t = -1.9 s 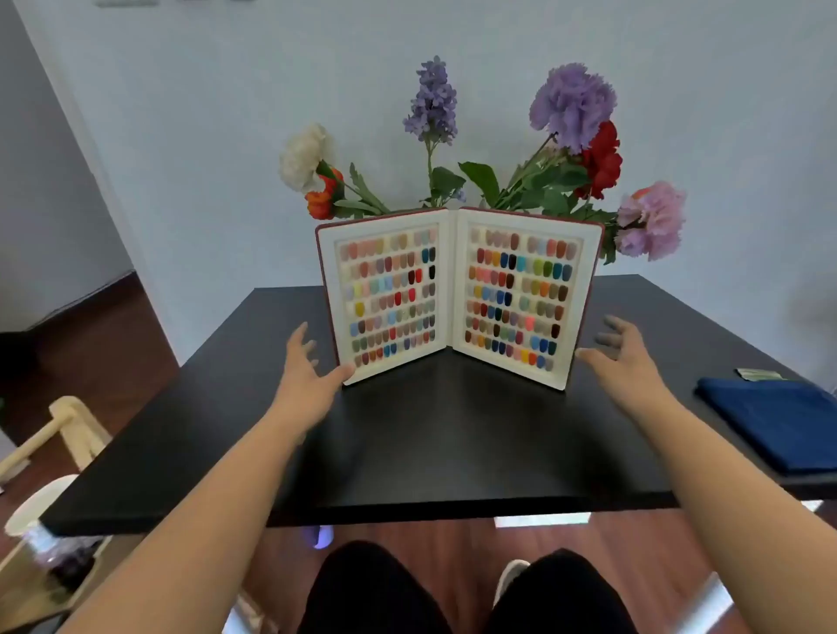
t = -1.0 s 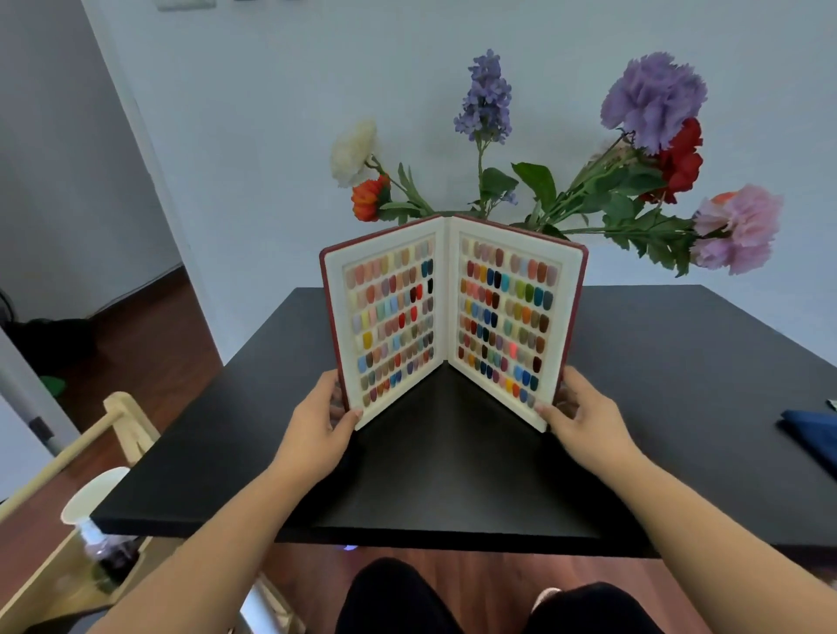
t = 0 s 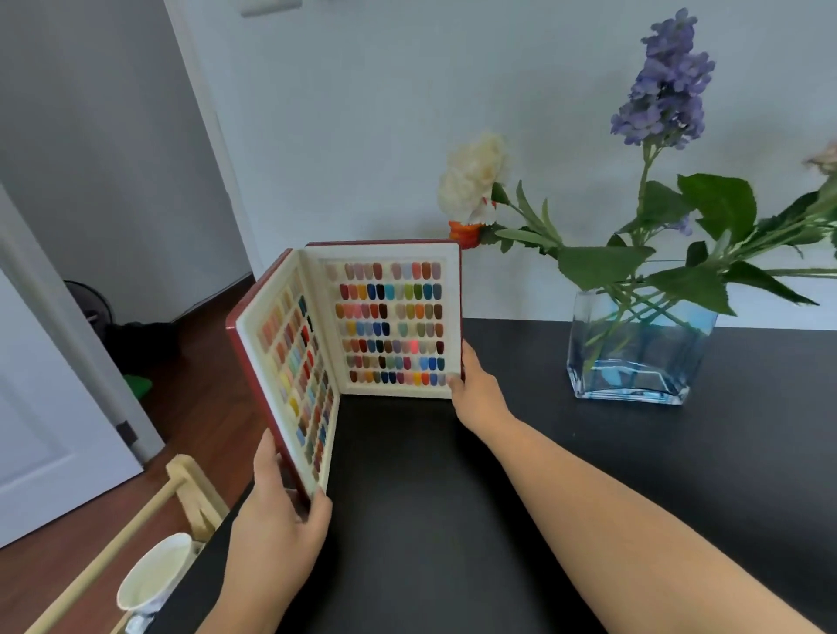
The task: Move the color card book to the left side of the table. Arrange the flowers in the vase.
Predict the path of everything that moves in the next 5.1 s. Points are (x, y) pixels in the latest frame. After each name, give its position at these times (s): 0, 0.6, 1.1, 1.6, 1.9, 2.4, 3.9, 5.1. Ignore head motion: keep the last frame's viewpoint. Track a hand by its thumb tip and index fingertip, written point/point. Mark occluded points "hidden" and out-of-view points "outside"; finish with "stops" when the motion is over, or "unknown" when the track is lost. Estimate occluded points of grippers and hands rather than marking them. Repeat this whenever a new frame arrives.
nail color card book: (337, 337) (351, 293) (396, 275) (428, 271) (434, 269) (437, 268) (439, 279) (439, 279)
left hand: (328, 494)/(267, 427) (347, 408)/(304, 354) (374, 371)/(356, 326) (367, 354)/(356, 329) (359, 342)/(354, 330) (365, 341)/(353, 328) (501, 400)/(501, 387) (596, 281)/(569, 264)
right hand: (444, 372)/(455, 334) (430, 325)/(439, 294) (476, 320)/(476, 309) (517, 323)/(523, 312) (530, 322)/(540, 312) (525, 324)/(537, 312) (600, 413)/(585, 399) (731, 259)/(800, 256)

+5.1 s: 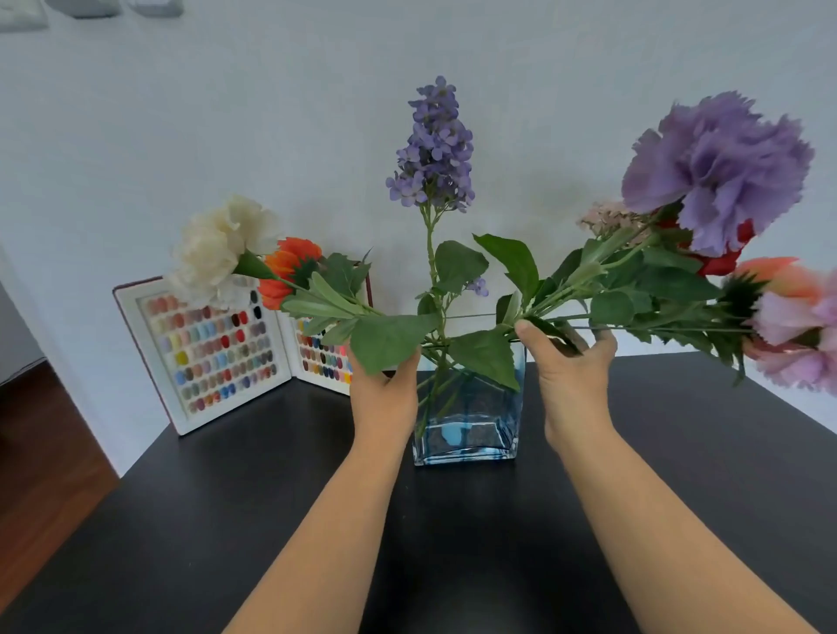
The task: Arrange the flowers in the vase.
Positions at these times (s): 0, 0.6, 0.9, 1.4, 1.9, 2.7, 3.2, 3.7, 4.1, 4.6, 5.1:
purple carnation: (717, 170) (717, 170) (717, 170) (672, 145) (515, 118) (482, 134) (462, 132) (458, 134) (448, 149) (379, 172) (379, 172)
large pink peony: (800, 337) (800, 337) (800, 337) (833, 217) (652, 83) (613, 153) (697, 80) (720, 74) (639, 106) (526, 91) (454, 100)
coral peony: (777, 278) (777, 278) (777, 278) (791, 157) hidden hidden (621, 56) (635, 66) (623, 77) (606, 92) (546, 94)
left hand: (410, 346)/(387, 327) (540, 410)/(537, 389) (558, 317)/(552, 283) (545, 287)/(540, 263) (499, 267)/(486, 273) (465, 282)/(459, 303) (475, 286)/(458, 300) (480, 287)/(468, 273) (493, 274)/(453, 241) (509, 282)/(495, 248) (490, 271)/(478, 264)
right hand: (520, 323)/(584, 312) (528, 321)/(565, 306) (603, 345)/(597, 331) (601, 273)/(582, 284) (545, 241)/(545, 249) (518, 279)/(516, 282) (547, 231)/(549, 243) (565, 229)/(565, 242) (522, 245)/(527, 258) (498, 253)/(498, 239) (574, 310)/(563, 320)

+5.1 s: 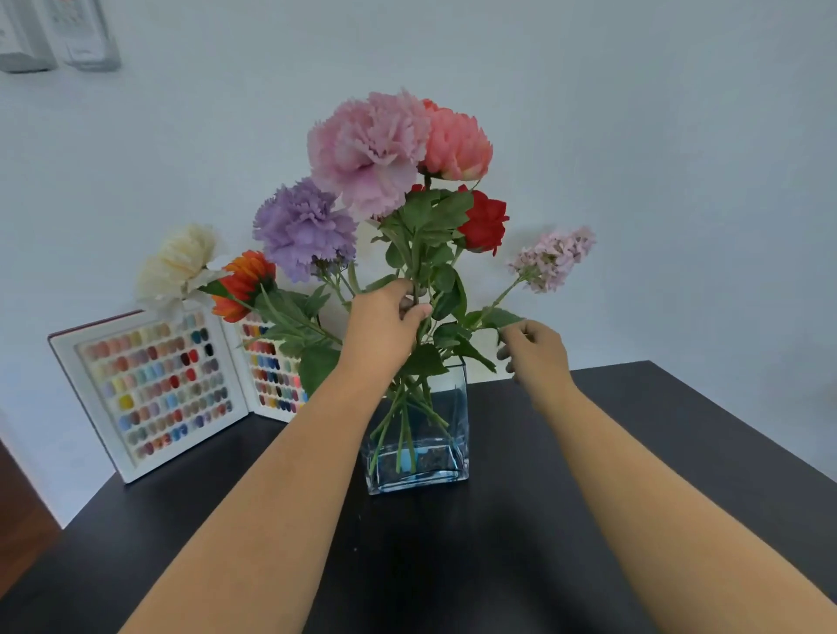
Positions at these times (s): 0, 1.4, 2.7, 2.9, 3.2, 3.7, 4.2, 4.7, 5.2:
large pink peony: (369, 153) (426, 154) (521, 198) (521, 198) (521, 198) (522, 203) (523, 203) (528, 209) (545, 224)
coral peony: (455, 144) (480, 165) (555, 245) (555, 245) (555, 245) (556, 250) (558, 253) (560, 258) (567, 271)
pale pink lilac sprig: (552, 258) (623, 74) (468, 191) (442, 208) (442, 208) (434, 225) stops
cream white carnation: (178, 268) (178, 268) (178, 268) (178, 268) (178, 268) (178, 268) (178, 268) (166, 267) (215, 211)
left hand: (425, 302)/(415, 295) (443, 298)/(423, 298) (385, 336)/(389, 322) (383, 326)/(390, 307) (397, 322)/(420, 335) (405, 341)/(419, 328) (289, 383)/(297, 381) (354, 348)/(337, 317) (345, 314)/(329, 296)
right hand: (508, 333)/(500, 343) (510, 245)/(504, 226) (443, 322)/(435, 308) (433, 334)/(426, 323) (428, 336)/(419, 319) (438, 284)/(444, 285) (458, 286)/(462, 288) (457, 282)/(460, 280) (450, 277)/(467, 264)

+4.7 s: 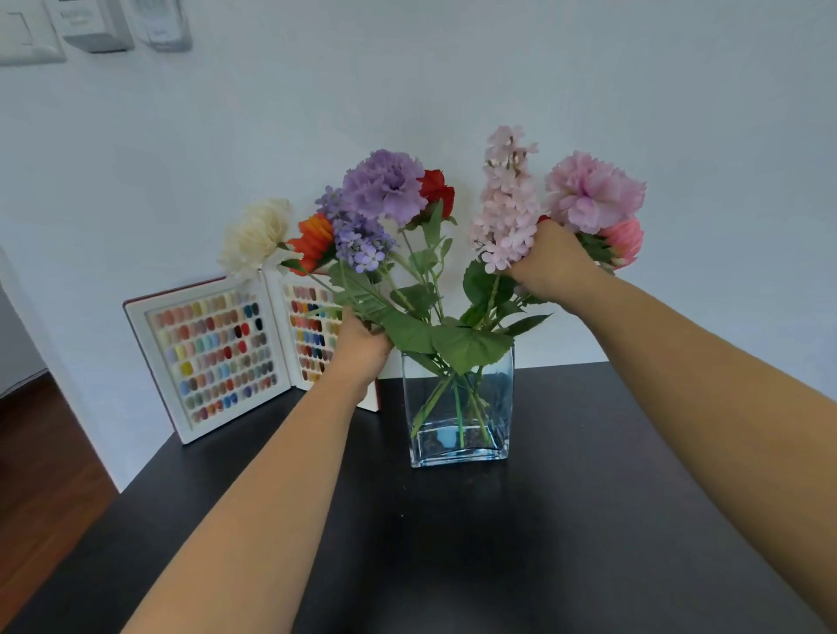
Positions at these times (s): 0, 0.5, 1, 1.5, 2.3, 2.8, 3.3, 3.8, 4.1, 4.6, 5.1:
purple carnation: (385, 186) (385, 186) (385, 186) (395, 182) (414, 184) (395, 191) (396, 183) (396, 183) (397, 178) (466, 145) (448, 156)
large pink peony: (594, 191) (613, 206) (614, 203) (636, 218) stops
coral peony: (623, 242) (629, 254) (631, 252) (633, 264) stops
pale pink lilac sprig: (506, 205) (506, 205) (506, 205) (460, 217) (531, 160) (503, 183) (516, 194) stops
cream white carnation: (256, 235) (293, 185) (355, 140) (307, 183) (312, 173) (295, 188) (304, 183) (311, 178) (320, 171) (315, 169) (327, 191)
left hand: (405, 325)/(390, 295) (397, 292)/(381, 275) (413, 280)/(395, 248) (402, 288)/(390, 278) (420, 300)/(424, 288) (419, 324)/(416, 309) (387, 308)/(370, 285) (372, 272)/(373, 260) (382, 274)/(389, 252) (385, 278)/(392, 265) (374, 268)/(311, 232)
right hand: (510, 264)/(512, 262) (504, 259)/(519, 247) (486, 267)/(507, 273) (452, 296)/(486, 273) (496, 245)/(496, 247) (479, 260)/(482, 265) (495, 259)/(543, 240) (406, 277)/(426, 241) (403, 280)/(418, 236) (438, 249)/(444, 240) (432, 276)/(440, 246)

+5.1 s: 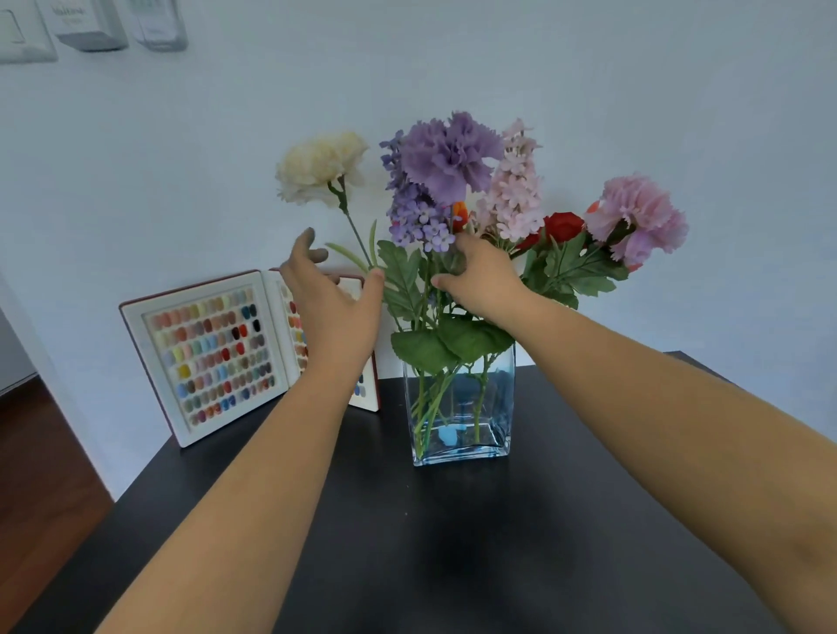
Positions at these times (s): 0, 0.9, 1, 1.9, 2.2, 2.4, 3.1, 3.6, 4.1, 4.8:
purple carnation: (450, 156) (430, 160) (430, 160) (440, 161) (423, 165) (427, 163) (419, 169) (440, 160) stops
large pink peony: (637, 218) (637, 218) (637, 218) (611, 143) (573, 89) (557, 130) (539, 183) (543, 188) (549, 162) (537, 188)
coral peony: (596, 209) (596, 209) (596, 209) (637, 181) (613, 124) (600, 160) (603, 191) (607, 195) (611, 182) (617, 198)
pale pink lilac sprig: (511, 187) (511, 187) (511, 187) (494, 193) (478, 191) (481, 193) (474, 195) (427, 187) stops
cream white carnation: (320, 166) (320, 166) (320, 166) (320, 166) (320, 166) (320, 166) (320, 166) (323, 198) (395, 141) (381, 184)
left hand: (377, 267)/(313, 232) (437, 295)/(438, 267) (437, 298)/(437, 268) (476, 288)/(459, 282) (465, 291)/(450, 287) (471, 292)/(453, 286) (471, 287)/(465, 284) (376, 289)/(353, 288) (406, 279)/(399, 239) (420, 326)/(424, 314)
right hand: (434, 274)/(441, 245) (522, 321)/(516, 318) (515, 308)/(508, 306) (510, 273)/(506, 265) (503, 255)/(496, 242) (497, 280)/(493, 268) (505, 297)/(511, 289) (517, 299)/(519, 292) (520, 284)/(520, 280) (510, 339)/(517, 312)

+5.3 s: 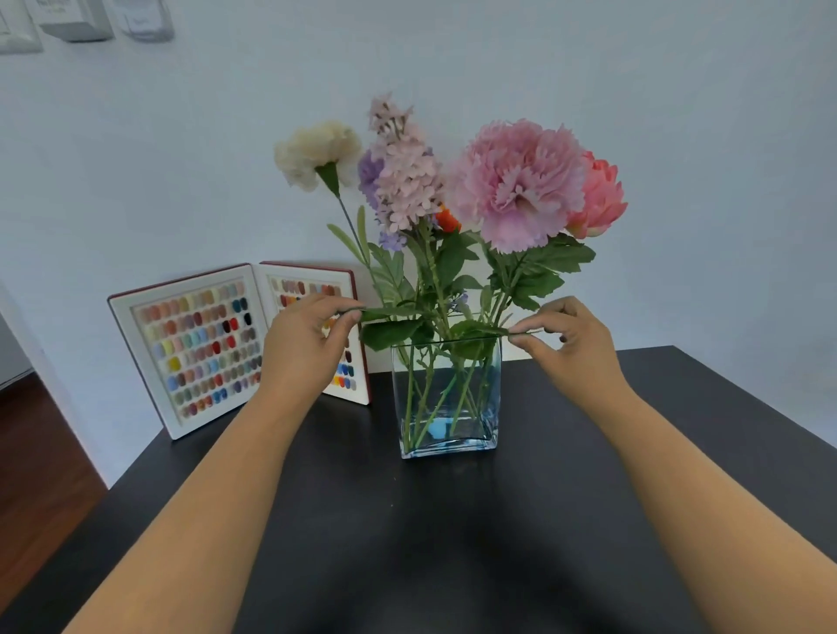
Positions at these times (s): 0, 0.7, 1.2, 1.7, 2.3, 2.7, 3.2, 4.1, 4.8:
large pink peony: (518, 184) (518, 184) (447, 172) (486, 171) (454, 182) (463, 186) (479, 182) (476, 175) (496, 190)
coral peony: (598, 196) (596, 193) (618, 203) (584, 173) (597, 169) (626, 191) (600, 173) (587, 178) (590, 178)
left hand: (353, 312)/(362, 305) (496, 293)/(492, 265) (497, 273)/(482, 259) (506, 283)/(503, 259) (497, 270)/(484, 286) (499, 272)/(482, 296) (497, 270)/(450, 223) (484, 294)/(463, 234) (416, 296)/(389, 235)
right hand: (511, 336)/(509, 331) (533, 275)/(538, 272) (566, 296)/(572, 300) (506, 290)/(537, 269) (540, 263)/(536, 256) (555, 275)/(545, 275) (542, 294)/(545, 279) (508, 308)/(510, 310) (518, 322)/(518, 321)

